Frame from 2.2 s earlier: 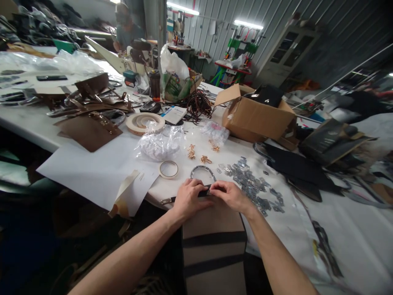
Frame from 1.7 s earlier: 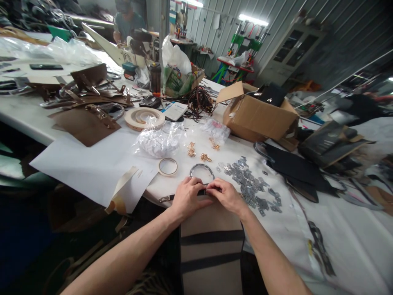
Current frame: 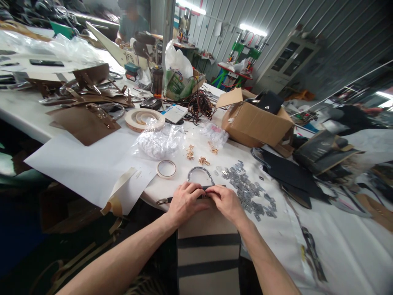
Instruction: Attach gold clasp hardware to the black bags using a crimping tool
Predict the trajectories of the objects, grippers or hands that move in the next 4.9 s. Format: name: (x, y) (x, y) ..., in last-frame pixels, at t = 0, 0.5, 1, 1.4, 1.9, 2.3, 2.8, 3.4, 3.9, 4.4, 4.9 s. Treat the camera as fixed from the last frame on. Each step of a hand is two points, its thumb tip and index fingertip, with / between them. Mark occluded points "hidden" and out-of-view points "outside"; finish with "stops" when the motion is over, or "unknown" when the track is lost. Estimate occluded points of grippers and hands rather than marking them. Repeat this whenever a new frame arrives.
tan and black bag panel with handle: (208, 241) (208, 241) (207, 242) (207, 242) (209, 242) (216, 240) (215, 239) (212, 237) (210, 241) stops
narrow silver backing plate: hidden hidden hidden hidden hidden hidden hidden (278, 197) (250, 196) (239, 197) (234, 195)
left hand: (209, 207)/(205, 193) (209, 208)/(204, 195) (209, 208)/(203, 197) (208, 206)/(204, 196) (208, 205)/(205, 195) (207, 202)/(210, 191) (222, 199)/(224, 192) (226, 200)/(222, 194) (229, 203)/(222, 193) stops
right hand: (210, 192)/(204, 192) (212, 195)/(205, 193) (212, 196)/(203, 192) (210, 199)/(202, 193) (209, 198)/(204, 191) (245, 204)/(242, 197) (278, 199)/(275, 197) (269, 198)/(271, 198) (232, 194)/(231, 193) (226, 195)/(224, 194) (224, 195)/(223, 197)

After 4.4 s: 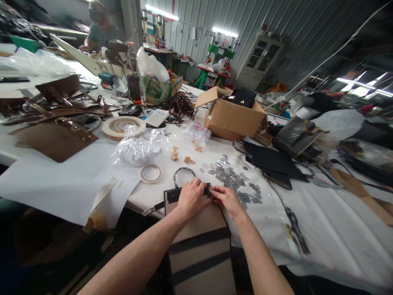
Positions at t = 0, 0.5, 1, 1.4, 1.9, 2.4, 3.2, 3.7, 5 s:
tan and black bag panel with handle: (198, 239) (198, 239) (198, 234) (200, 223) (199, 213) (201, 216) (194, 241) (189, 245) (191, 241)
narrow silver backing plate: hidden hidden hidden hidden hidden (227, 161) (194, 182) (175, 196) (172, 199)
left hand: (212, 198)/(205, 190) (214, 199)/(205, 191) (212, 198)/(206, 191) (209, 200)/(208, 190) (209, 202)/(207, 191) (209, 202)/(207, 191) (173, 208)/(171, 195) (172, 204)/(172, 200) (170, 208)/(170, 193)
right hand: (210, 190)/(209, 190) (207, 191)/(208, 193) (206, 190)/(211, 193) (238, 165)/(236, 169) (221, 161)/(222, 162) (226, 156)/(226, 161) (196, 182)/(197, 179) (172, 194)/(175, 195) (187, 222)/(182, 214)

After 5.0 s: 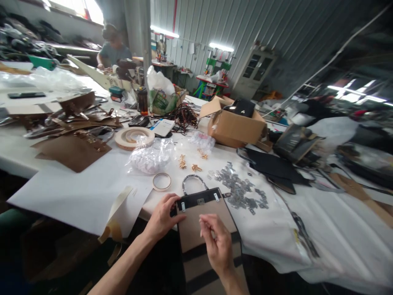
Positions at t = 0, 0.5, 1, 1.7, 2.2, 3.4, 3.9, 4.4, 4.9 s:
flat dark metal crimping tool: (305, 235) (300, 227) (316, 220) (239, 204) (222, 189) (237, 189) (229, 193) (230, 208) (223, 208)
left hand: (183, 215)/(182, 200) (203, 216)/(208, 204) (220, 217)/(217, 204) (219, 216)/(216, 204) (217, 215)/(217, 200) (220, 216)/(213, 193) (218, 217)/(212, 194) (203, 206)/(203, 200) (199, 205)/(202, 200)
right hand: (202, 227)/(197, 219) (299, 224)/(306, 230) (309, 209)/(300, 214) (244, 192)/(240, 205) (218, 180)/(217, 191) (229, 175)/(232, 189) (227, 180)/(231, 194) (232, 194)/(230, 209) (222, 195)/(221, 209)

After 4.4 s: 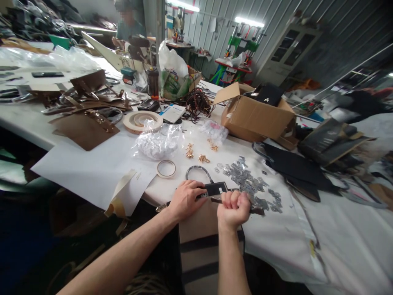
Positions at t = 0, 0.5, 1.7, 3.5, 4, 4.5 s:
flat dark metal crimping tool: (238, 206) (229, 205) (215, 184) (208, 180) (211, 186) (224, 197)
left hand: (207, 198)/(208, 193) (203, 197)/(207, 192) (204, 197)/(204, 194) (205, 207)/(203, 188) stops
right hand: (242, 191)/(238, 207) (230, 190)/(228, 206) (212, 170)/(218, 185) (204, 164)/(212, 177) (209, 171)/(216, 186) (219, 181)/(224, 198)

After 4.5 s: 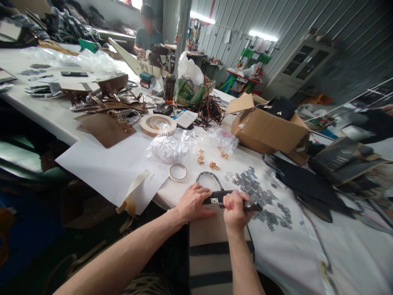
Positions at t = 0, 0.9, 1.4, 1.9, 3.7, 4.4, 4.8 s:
flat dark metal crimping tool: (239, 206) (210, 213) (211, 192) (198, 190) hidden hidden hidden
long beige tape strip: (132, 195) (132, 195) (132, 195) (132, 195) (135, 188) (137, 188) (143, 190)
left hand: (216, 215)/(215, 196) (199, 215)/(201, 197) (200, 217)/(200, 196) (199, 211)/(198, 200) (124, 200)/(130, 194) (143, 175)/(139, 177) (146, 175)/(146, 178)
right hand: (235, 190)/(238, 207) (214, 199)/(212, 216) (211, 177)/(214, 193) (194, 180)/(199, 193) (149, 235)/(148, 223) (154, 189)/(154, 176) (156, 189)/(153, 176)

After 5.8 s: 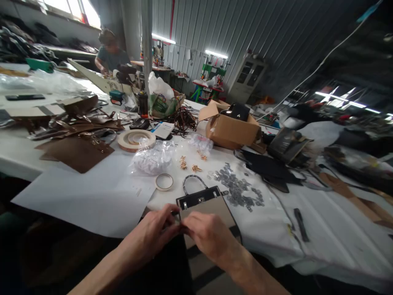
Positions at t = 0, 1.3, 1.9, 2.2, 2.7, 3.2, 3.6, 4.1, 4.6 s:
long beige tape strip: (179, 218) (186, 225) (188, 227) (184, 239) (142, 247) (140, 242) (182, 225) (184, 239) (170, 245)
small beige tape piece: hidden hidden hidden (188, 257) (203, 206) (201, 199) (202, 202) stops
left hand: (182, 226)/(183, 225) (185, 223)/(183, 199) (185, 232)/(195, 217) (185, 229)/(184, 241) (190, 260)/(196, 262) (182, 241)/(193, 236) (178, 229)/(180, 200) (184, 240)/(192, 214) (174, 232)/(173, 240)
right hand: (186, 226)/(186, 231) (217, 191)/(218, 191) (192, 224)/(188, 227) (197, 256)/(192, 264) (206, 201)/(206, 203) (201, 197)/(200, 196) (203, 189)/(202, 187) (190, 236)/(187, 239) (187, 258)/(183, 264)

